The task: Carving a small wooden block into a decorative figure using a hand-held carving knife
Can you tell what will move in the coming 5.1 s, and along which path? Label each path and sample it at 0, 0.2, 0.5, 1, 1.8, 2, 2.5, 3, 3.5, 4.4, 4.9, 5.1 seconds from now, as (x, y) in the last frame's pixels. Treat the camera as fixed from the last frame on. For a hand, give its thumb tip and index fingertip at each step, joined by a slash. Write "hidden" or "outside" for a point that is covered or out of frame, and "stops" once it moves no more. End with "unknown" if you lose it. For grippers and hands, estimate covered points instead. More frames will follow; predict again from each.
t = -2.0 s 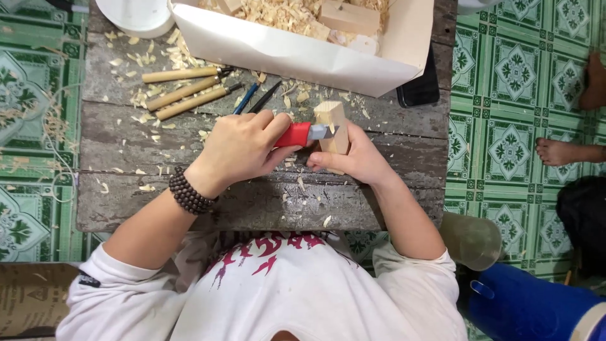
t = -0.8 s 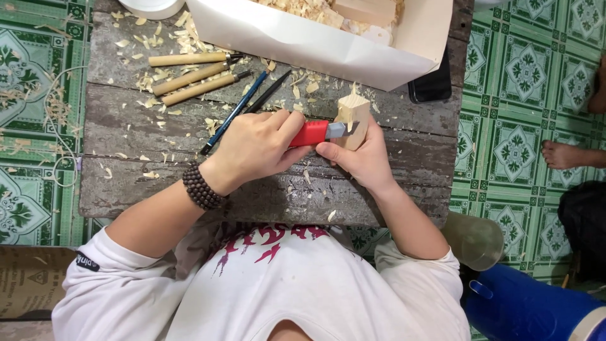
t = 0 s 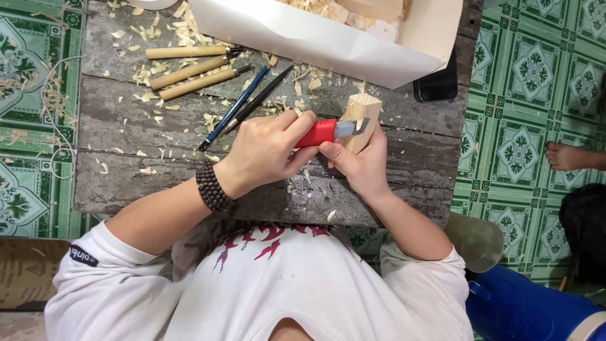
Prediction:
red-handled utility knife: (320, 132) (320, 130) (322, 125) (322, 101) (318, 131) (316, 133) (310, 127) stops
small pale wooden block: (358, 126) (359, 125) (362, 119) (347, 130) (355, 127) (347, 127) (349, 123) (348, 118) (353, 118) (354, 123) stops
left hand: (317, 143)/(313, 118) (317, 141)/(313, 115) (322, 138)/(315, 114) (328, 117)/(314, 98) (321, 146)/(313, 122) (315, 151)/(308, 124) (309, 139)/(296, 117) (311, 141)/(299, 117) (312, 139)/(298, 115) (313, 138)/(300, 112) (314, 140)/(301, 116) (314, 142)/(301, 117)
right hand: (319, 143)/(341, 126) (322, 138)/(342, 124) (327, 130)/(344, 119) (326, 127)/(333, 120) (327, 139)/(337, 114) (320, 151)/(327, 116) (331, 138)/(338, 99) (327, 136)/(342, 111) (324, 141)/(345, 102) (327, 130)/(341, 104) (326, 134)/(340, 106) (325, 136)/(341, 106)

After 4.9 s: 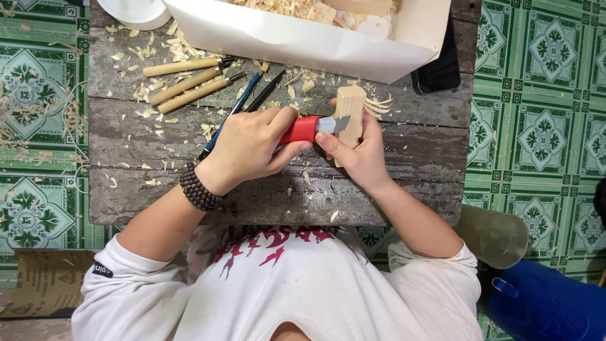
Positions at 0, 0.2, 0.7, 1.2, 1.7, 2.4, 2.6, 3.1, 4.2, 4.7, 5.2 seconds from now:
red-handled utility knife: (303, 129) (304, 130) (305, 132) (306, 130) (307, 130) (309, 128) (309, 127) (303, 131) (307, 127) (297, 117) (305, 136)
right hand: (319, 135)/(333, 106) (319, 137)/(335, 105) (320, 137)/(334, 105) (323, 130)/(332, 118) (326, 125)/(332, 130) (328, 122)/(335, 129) (329, 118)/(336, 125) (318, 142)/(323, 110) (324, 120)/(330, 129) (319, 135)/(331, 116) (316, 144)/(333, 110)

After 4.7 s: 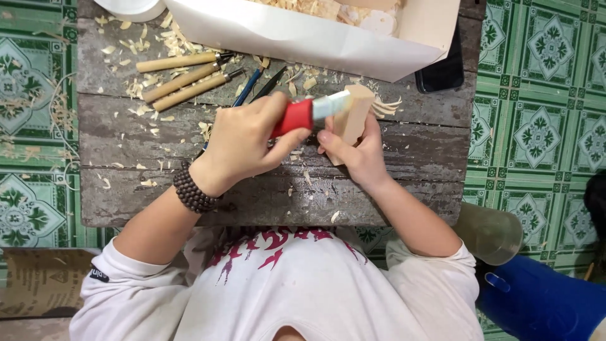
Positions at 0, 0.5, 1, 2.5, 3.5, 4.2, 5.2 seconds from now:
red-handled utility knife: (298, 115) (306, 134) (310, 130) (310, 129) stops
left hand: (307, 132)/(287, 112) (307, 148)/(293, 128) (312, 142)/(297, 119) (309, 140)/(297, 120) (308, 142)/(295, 119) (305, 137)/(297, 113) (305, 135)/(299, 109)
right hand: (321, 133)/(333, 113) (317, 142)/(335, 107) (323, 132)/(341, 111) (323, 129)/(334, 112) (309, 149)/(333, 108) (311, 138)/(333, 111) (314, 138)/(333, 122)

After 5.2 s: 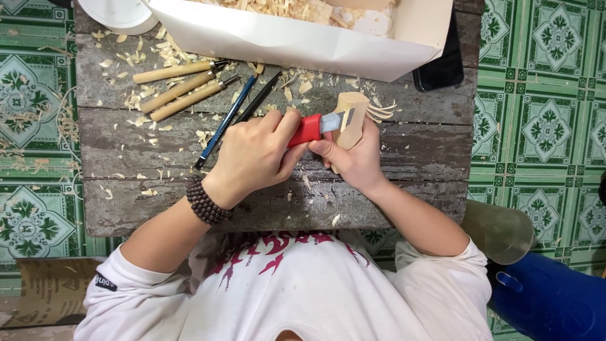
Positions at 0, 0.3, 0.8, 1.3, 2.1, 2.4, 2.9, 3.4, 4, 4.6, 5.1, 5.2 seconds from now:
red-handled utility knife: (308, 129) (308, 126) (305, 127) (306, 140) (307, 143) (306, 143) (304, 144) (305, 138) (307, 134) (304, 143) (306, 137) (308, 135)
left hand: (302, 139)/(295, 113) (303, 139)/(294, 111) (305, 142)/(295, 116) (306, 156)/(299, 133) (307, 158)/(300, 135) (305, 157)/(298, 135) (302, 158)/(296, 136) (306, 152)/(294, 131) (308, 149)/(292, 131) (304, 157)/(291, 137) (305, 152)/(293, 131) (307, 148)/(294, 129)
right hand: (312, 141)/(330, 124) (312, 136)/(328, 125) (311, 140)/(327, 128) (322, 148)/(333, 116) (316, 158)/(335, 112) (314, 157)/(332, 113) (313, 158)/(332, 113) (316, 141)/(335, 113) (321, 130)/(335, 119) (311, 159)/(331, 119) (317, 142)/(336, 118) (319, 138)/(336, 119)

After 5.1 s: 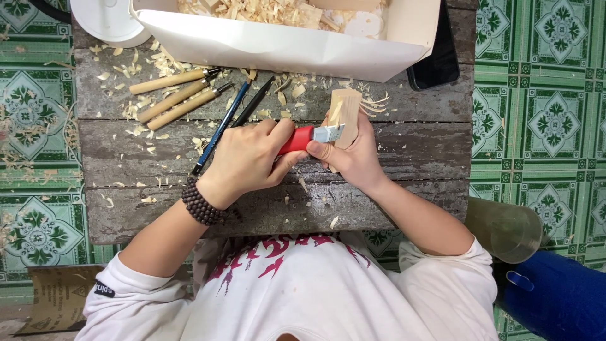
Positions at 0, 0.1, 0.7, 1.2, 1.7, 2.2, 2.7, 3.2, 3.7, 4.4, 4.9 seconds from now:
small pale wooden block: (343, 123) (344, 123) (343, 123) (349, 124) (347, 125) (349, 124) (352, 124) (347, 126) (343, 130) (343, 131) (340, 136)
left hand: (299, 153)/(287, 133) (301, 149)/(288, 131) (305, 147)/(291, 128) (299, 160)/(287, 145) (297, 160)/(291, 137) (298, 160)/(290, 139) (298, 160)/(289, 138) (300, 158)/(287, 135) (299, 161)/(289, 140) (301, 152)/(289, 127) (291, 158)/(279, 138)
right hand: (311, 143)/(329, 118) (312, 139)/(329, 119) (315, 129)/(328, 114) (305, 160)/(331, 111) (305, 158)/(328, 113) (307, 157)/(332, 112) (307, 159)/(335, 111) (309, 152)/(329, 114) (308, 152)/(326, 119) (314, 143)/(324, 122) (304, 158)/(323, 132)

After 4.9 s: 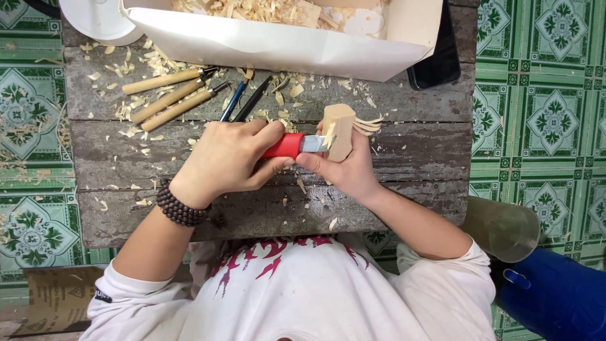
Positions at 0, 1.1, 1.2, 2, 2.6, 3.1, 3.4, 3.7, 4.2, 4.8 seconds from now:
red-handled utility knife: (288, 145) (297, 135) (296, 136) (287, 140) (290, 139) (297, 141) (296, 141) (296, 139) stops
small pale wooden block: (337, 134) (343, 130) (343, 131) (343, 123) (341, 124) (340, 127) (341, 127) (341, 127) stops
left hand: (287, 158)/(275, 137) (296, 145)/(281, 123) (296, 150)/(282, 126) (289, 155)/(273, 136) (294, 153)/(280, 131) (299, 153)/(288, 127) (299, 154)/(287, 126) (299, 149)/(285, 126) (302, 152)/(288, 129) (305, 148)/(289, 126)
right hand: (301, 158)/(320, 131) (309, 133)/(320, 137) (308, 137)/(320, 136) (307, 152)/(323, 118) (304, 151)/(321, 112) (304, 147)/(320, 118) (297, 160)/(325, 116) (301, 148)/(321, 125) (311, 137)/(321, 121) (313, 125)/(324, 114)

